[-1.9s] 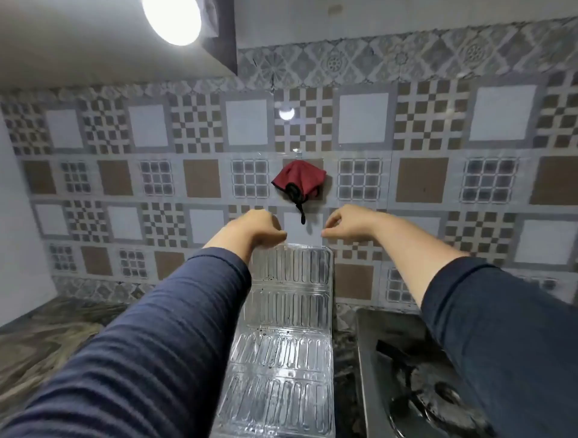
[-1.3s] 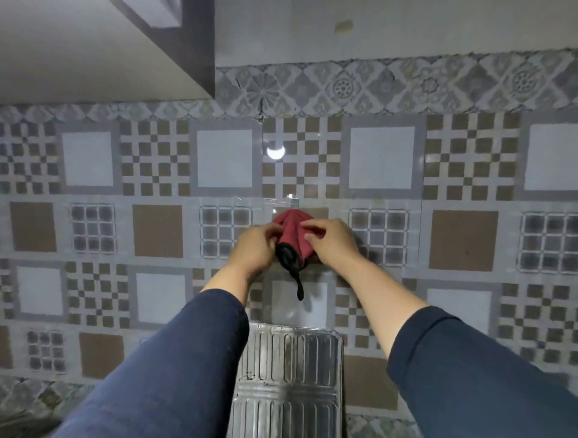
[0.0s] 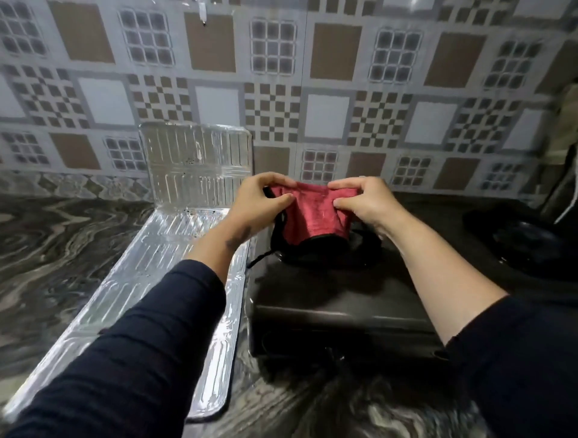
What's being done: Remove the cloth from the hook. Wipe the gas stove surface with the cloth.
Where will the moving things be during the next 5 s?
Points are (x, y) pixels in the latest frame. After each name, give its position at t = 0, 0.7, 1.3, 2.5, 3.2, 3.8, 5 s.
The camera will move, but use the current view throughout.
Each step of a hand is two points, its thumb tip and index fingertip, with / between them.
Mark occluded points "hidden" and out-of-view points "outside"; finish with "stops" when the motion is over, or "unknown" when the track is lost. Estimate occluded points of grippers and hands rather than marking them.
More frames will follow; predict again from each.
red cloth with black trim: (312, 215) (283, 294) (394, 303) (486, 272) outside outside (561, 305)
left hand: (291, 197)/(298, 188) (276, 239)/(282, 238) (318, 239)/(326, 229) (418, 241)/(414, 226) (506, 260)/(497, 244) (487, 247)/(478, 231) (460, 248)/(453, 232)
right hand: (336, 205)/(329, 186) (290, 278)/(275, 267) (353, 290)/(348, 270) (431, 255)/(432, 238) (577, 299)/(574, 280) outside (489, 280)/(495, 261)

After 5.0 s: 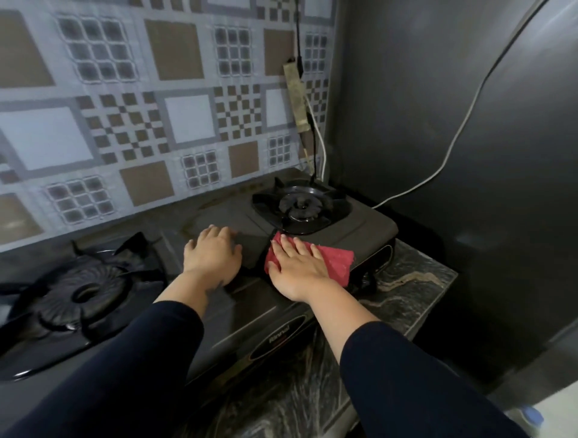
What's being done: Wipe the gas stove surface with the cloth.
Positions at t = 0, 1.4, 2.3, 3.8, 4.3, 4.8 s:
red cloth with black trim: (314, 261) (231, 205) (266, 180) (196, 219) (201, 255) (194, 235)
left hand: (239, 243)/(233, 228) (182, 194)/(179, 184) (186, 185)/(182, 173) (145, 212)/(137, 199) (116, 260)/(99, 245) (96, 262)/(63, 245)
right hand: (271, 261)/(275, 237) (204, 197)/(218, 181) (249, 171)/(272, 166) (166, 216)/(162, 210) (168, 258)/(159, 244) (162, 236)/(157, 225)

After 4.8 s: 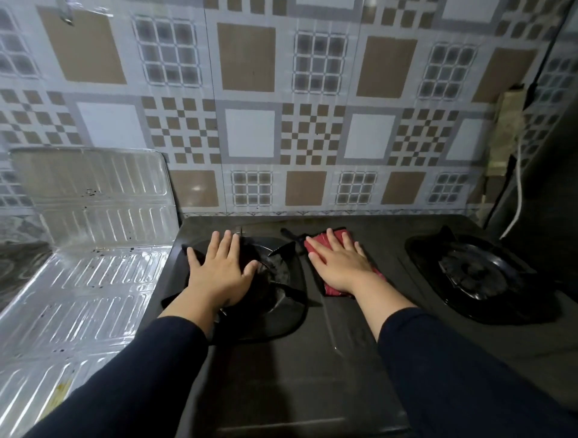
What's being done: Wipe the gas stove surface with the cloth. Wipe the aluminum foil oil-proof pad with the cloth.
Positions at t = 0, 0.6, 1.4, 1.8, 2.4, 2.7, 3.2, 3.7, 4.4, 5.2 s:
red cloth with black trim: (339, 261) (287, 229) (210, 223) (269, 227) (323, 260) (330, 301) (317, 374) (155, 401) outside (83, 369)
ribbed aluminum foil pad: (95, 289) (95, 289) (95, 289) (95, 289) (95, 289) (95, 289) (95, 289) (95, 289) (96, 308) (106, 311)
left hand: (255, 257)/(236, 230) (249, 249)/(225, 223) (226, 248)/(196, 224) (228, 249)/(198, 225) (230, 250)/(198, 227) (231, 252)/(198, 229) (183, 270)/(167, 253) (3, 417)/outside outside outside
right hand: (311, 252)/(307, 236) (266, 229)/(258, 218) (197, 236)/(185, 223) (253, 229)/(236, 220) (306, 254)/(300, 239) (313, 295)/(308, 271) (286, 363)/(292, 323) (104, 401)/(105, 356) outside (42, 382)/(51, 353)

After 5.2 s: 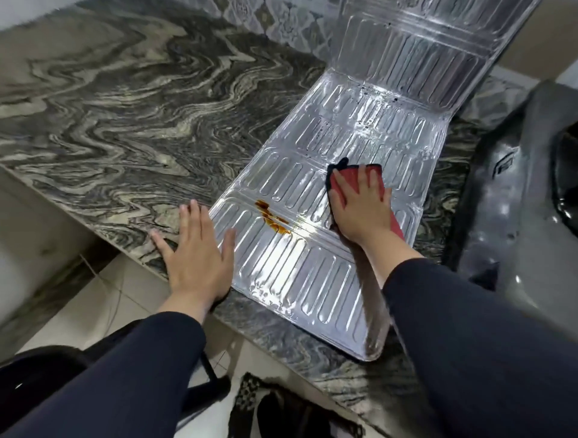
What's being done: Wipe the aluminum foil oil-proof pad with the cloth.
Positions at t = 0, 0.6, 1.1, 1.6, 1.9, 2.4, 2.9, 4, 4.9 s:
red cloth with black trim: (361, 199) (338, 232) (288, 197) (287, 171) (280, 219) (301, 234) (315, 196) (367, 192) (308, 200)
ribbed aluminum foil pad: (354, 154) (359, 151) (353, 145) (356, 137) (357, 141) (354, 163) (346, 164) (350, 172) (266, 218)
left hand: (230, 228)/(201, 202) (233, 222)/(203, 199) (228, 223)/(204, 199) (227, 221)/(202, 198) (223, 222)/(202, 199) (237, 189)/(222, 165) (257, 190)/(233, 161) (262, 196)/(243, 165) (238, 172)/(216, 149)
right hand: (334, 190)/(337, 169) (311, 217)/(318, 192) (261, 199)/(251, 178) (261, 167)/(257, 147) (257, 229)/(241, 210) (271, 228)/(266, 204) (284, 191)/(277, 172) (342, 180)/(341, 162) (278, 193)/(273, 173)

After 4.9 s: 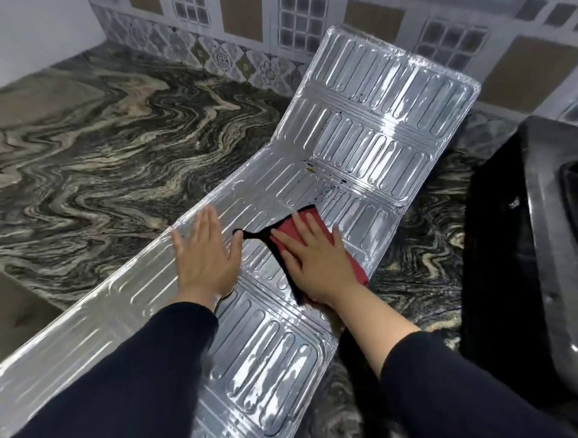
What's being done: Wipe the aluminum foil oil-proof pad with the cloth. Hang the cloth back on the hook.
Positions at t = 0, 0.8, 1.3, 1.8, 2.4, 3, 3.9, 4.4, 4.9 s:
red cloth with black trim: (314, 253) (285, 277) (308, 197) (286, 227) (331, 145) (337, 214) (287, 180) (309, 218) (353, 221)
ribbed aluminum foil pad: (266, 266) (200, 327) (200, 299) (215, 290) (259, 229) (269, 249) (266, 226) (258, 278) (498, 76)
left hand: (237, 231)/(210, 206) (205, 262)/(185, 229) (201, 263)/(179, 228) (238, 216)/(222, 192) (254, 211)/(223, 186) (255, 214)/(224, 188) (256, 214)/(227, 189) (260, 205)/(230, 174) (334, 195)/(348, 161)
right hand: (282, 249)/(273, 226) (253, 277)/(241, 251) (288, 190)/(283, 174) (261, 222)/(256, 200) (314, 146)/(310, 134) (309, 214)/(301, 195) (259, 179)/(255, 163) (326, 217)/(315, 197) (362, 198)/(347, 192)

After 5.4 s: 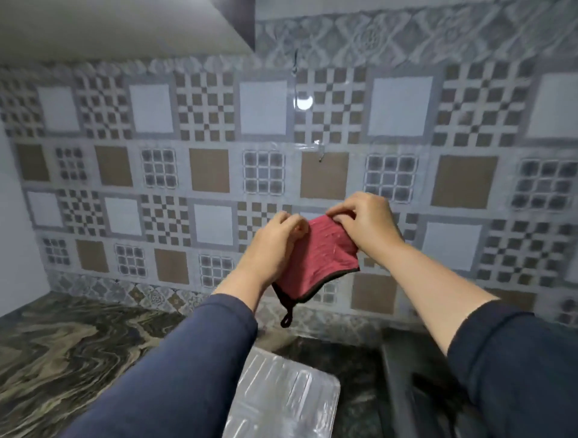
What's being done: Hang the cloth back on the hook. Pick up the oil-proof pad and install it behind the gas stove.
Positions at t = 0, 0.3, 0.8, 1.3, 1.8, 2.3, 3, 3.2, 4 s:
red cloth with black trim: (315, 256) (325, 196) (318, 178) (317, 175) (321, 172) stops
ribbed aluminum foil pad: (280, 402) (280, 402) (280, 402) (280, 402) (280, 402) outside outside hidden outside
left hand: (302, 231)/(307, 232) (309, 171)/(322, 167) (308, 156)/(315, 151) (293, 199)/(304, 191) outside outside outside outside outside
right hand: (337, 215)/(327, 213) (345, 159)/(340, 155) (329, 159)/(331, 158) (327, 182)/(317, 174) outside outside outside outside (176, 204)/(158, 198)

